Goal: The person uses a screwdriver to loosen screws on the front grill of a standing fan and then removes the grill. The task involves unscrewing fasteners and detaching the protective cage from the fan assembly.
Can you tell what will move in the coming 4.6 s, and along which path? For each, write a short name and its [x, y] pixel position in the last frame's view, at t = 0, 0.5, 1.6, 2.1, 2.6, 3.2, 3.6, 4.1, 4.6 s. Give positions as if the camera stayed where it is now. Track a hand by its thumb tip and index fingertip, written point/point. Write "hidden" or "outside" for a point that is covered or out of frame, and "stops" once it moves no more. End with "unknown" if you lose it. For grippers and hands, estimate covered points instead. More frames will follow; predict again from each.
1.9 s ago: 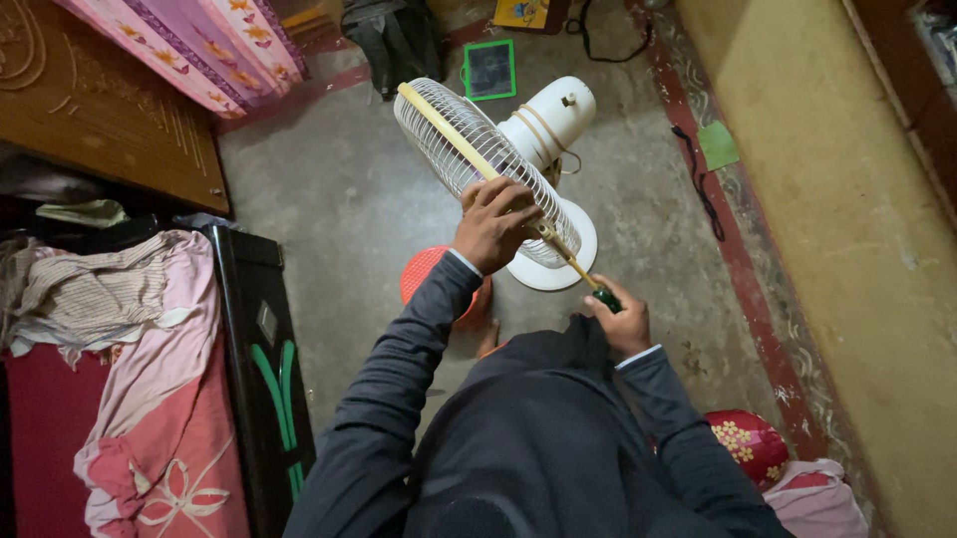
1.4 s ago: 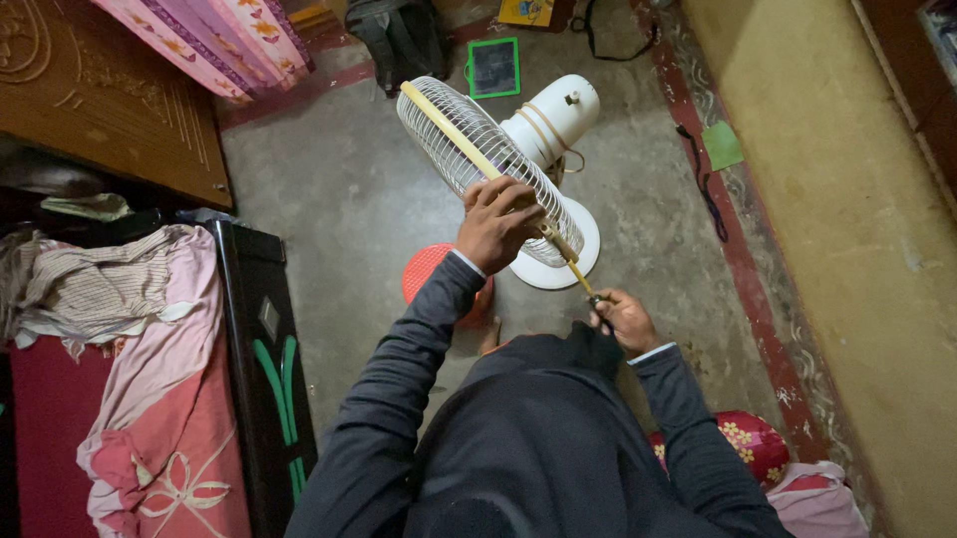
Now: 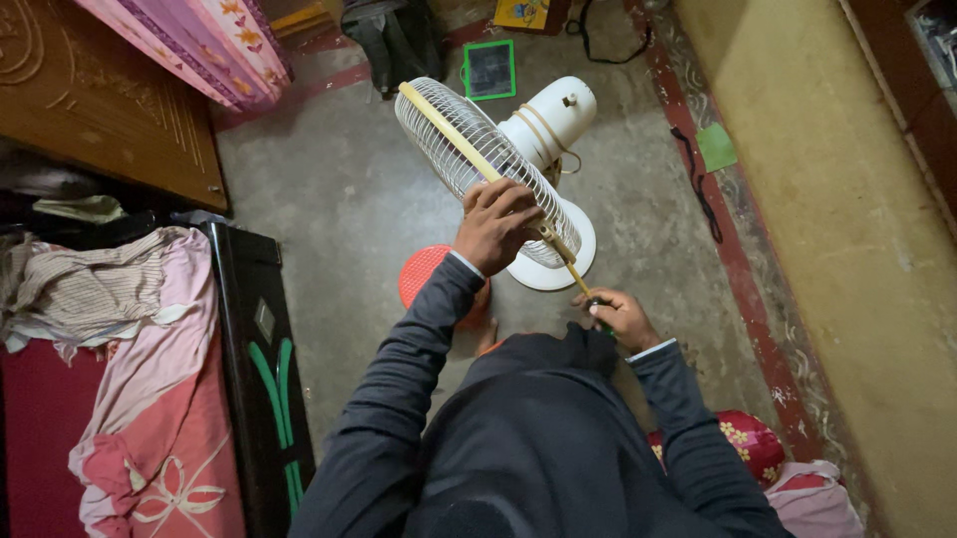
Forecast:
right hand: [591, 308]/[578, 301] [594, 307]/[582, 303] [600, 303]/[584, 301] [602, 299]/[588, 291] [610, 300]/[600, 298] [595, 305]/[590, 300] [586, 301]/[583, 294] [591, 300]/[579, 296] [595, 300]/[580, 296]

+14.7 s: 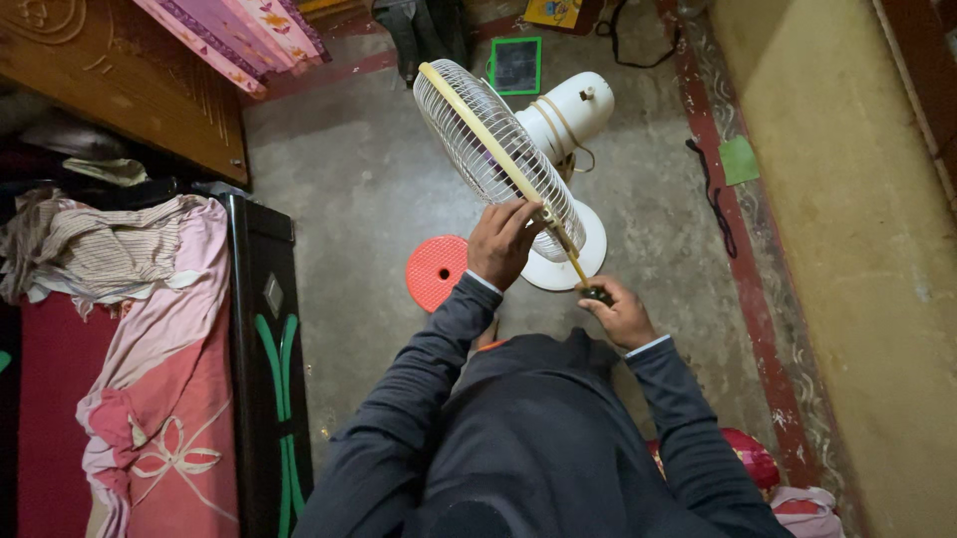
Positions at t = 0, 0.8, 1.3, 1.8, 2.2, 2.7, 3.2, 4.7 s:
yellow screwdriver with green handle: [583, 278] [586, 276] [591, 272] [594, 269] [579, 244] [567, 237] [576, 232] [502, 210]
white wire front fan grill: [478, 157] [477, 155] [476, 151] [477, 150] [480, 150] [486, 155] [496, 172] [481, 182]
pale yellow fan rim ring: [498, 151] [498, 150] [497, 146] [496, 142] [494, 142] [499, 144] [516, 154] [496, 175]
white standing fan with purple blades: [538, 138] [537, 135] [536, 133] [537, 132] [539, 135] [541, 132] [542, 143] [529, 158]
left hand: [541, 225]/[538, 203] [544, 223]/[540, 203] [543, 221]/[539, 202] [534, 206]/[550, 188] [532, 199]/[541, 187] [476, 157]/[442, 122] [457, 179]/[485, 191] [478, 172]/[511, 168]
right hand: [583, 301]/[584, 287] [580, 294]/[586, 281] [589, 292]/[596, 272] [588, 292]/[594, 284] [557, 250]/[580, 229] [556, 245]/[573, 238] [561, 243]/[584, 219] [511, 225]/[525, 207]

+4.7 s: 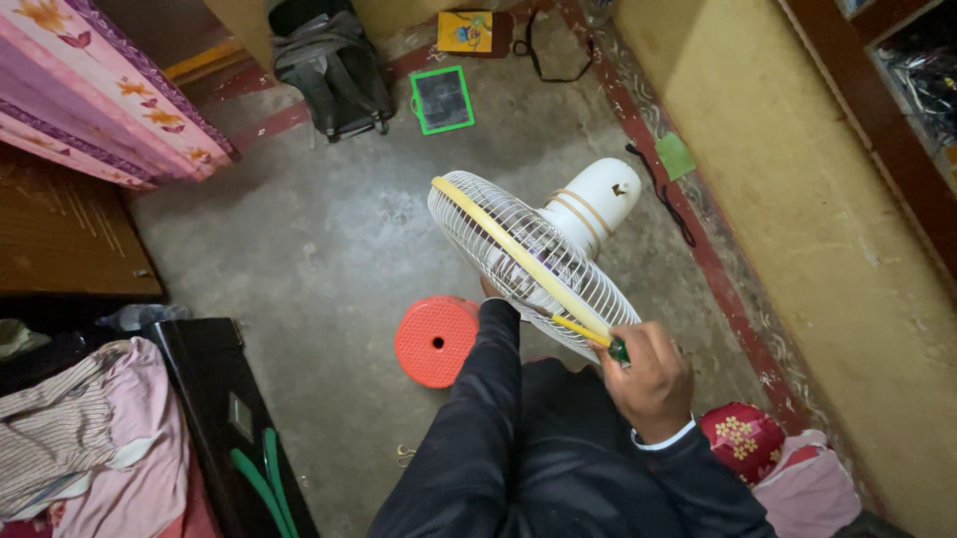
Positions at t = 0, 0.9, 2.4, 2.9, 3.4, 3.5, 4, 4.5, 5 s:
yellow screwdriver with green handle: [586, 333] [482, 249] [763, 372] [700, 377] [710, 380] [712, 378] [706, 379] [684, 376] [684, 391]
white wire front fan grill: [511, 272] [515, 262] [556, 291] [550, 297] [547, 288] [548, 290] [551, 289] [546, 283] [551, 319]
pale yellow fan rim ring: [526, 262] [532, 235] [570, 280] [558, 288] [559, 278] [559, 282] [563, 279] [560, 275] [550, 322]
white standing fan with purple blades: [559, 239] [566, 233] [592, 243] [604, 257] [609, 251] [610, 252] [616, 253] [611, 249] [599, 255]
left hand: [483, 244]/[513, 231] [481, 249]/[506, 232] [480, 229]/[491, 216] [457, 186]/[482, 180] [448, 183]/[472, 181] [452, 177]/[471, 182] [449, 176]/[470, 183] [451, 188]/[466, 190] [460, 215]/[476, 204]
right hand: [599, 346]/[616, 329] [502, 272]/[522, 243] [706, 359]/[703, 348] [669, 368]/[657, 351] [673, 367]/[671, 364] [677, 366]/[676, 364] [669, 373]/[673, 361] [644, 375]/[656, 364] [655, 391]/[666, 377]

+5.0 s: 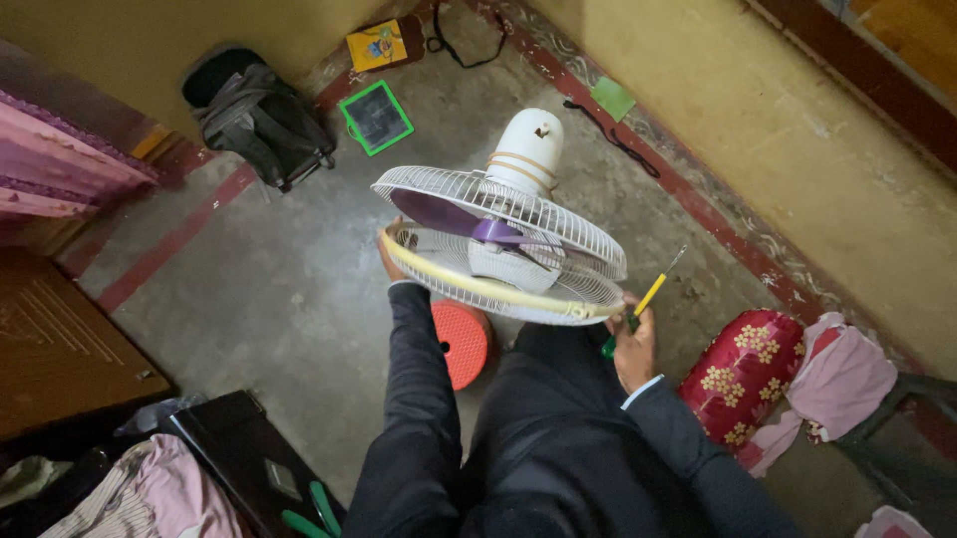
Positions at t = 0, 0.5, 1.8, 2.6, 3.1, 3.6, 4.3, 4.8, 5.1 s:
yellow screwdriver with green handle: [644, 302] [663, 315] [699, 318] [700, 325] [720, 324] [711, 326] [734, 327] [742, 324] [734, 322]
white wire front fan grill: [499, 284] [524, 336] [584, 349] [616, 362] [655, 351] [632, 340] stops
pale yellow fan rim ring: [499, 287] [526, 330] [590, 347] [592, 350] [625, 324] [628, 330] [646, 325] stops
left hand: [379, 221]/[394, 206] [420, 315]/[428, 296] [501, 368]/[492, 368] [490, 367]/[484, 373] [586, 374]/[555, 357] [652, 391]/[647, 381] [654, 416]/[656, 390] [658, 412]/[671, 383] [668, 422]/[654, 390]
right hand: [619, 312]/[625, 295] [645, 325]/[641, 314] [676, 330]/[690, 328] [683, 334]/[696, 323] [688, 333]/[703, 322] [674, 332]/[690, 319] [697, 345]/[707, 330] [710, 339]/[714, 323] [703, 338]/[706, 325]

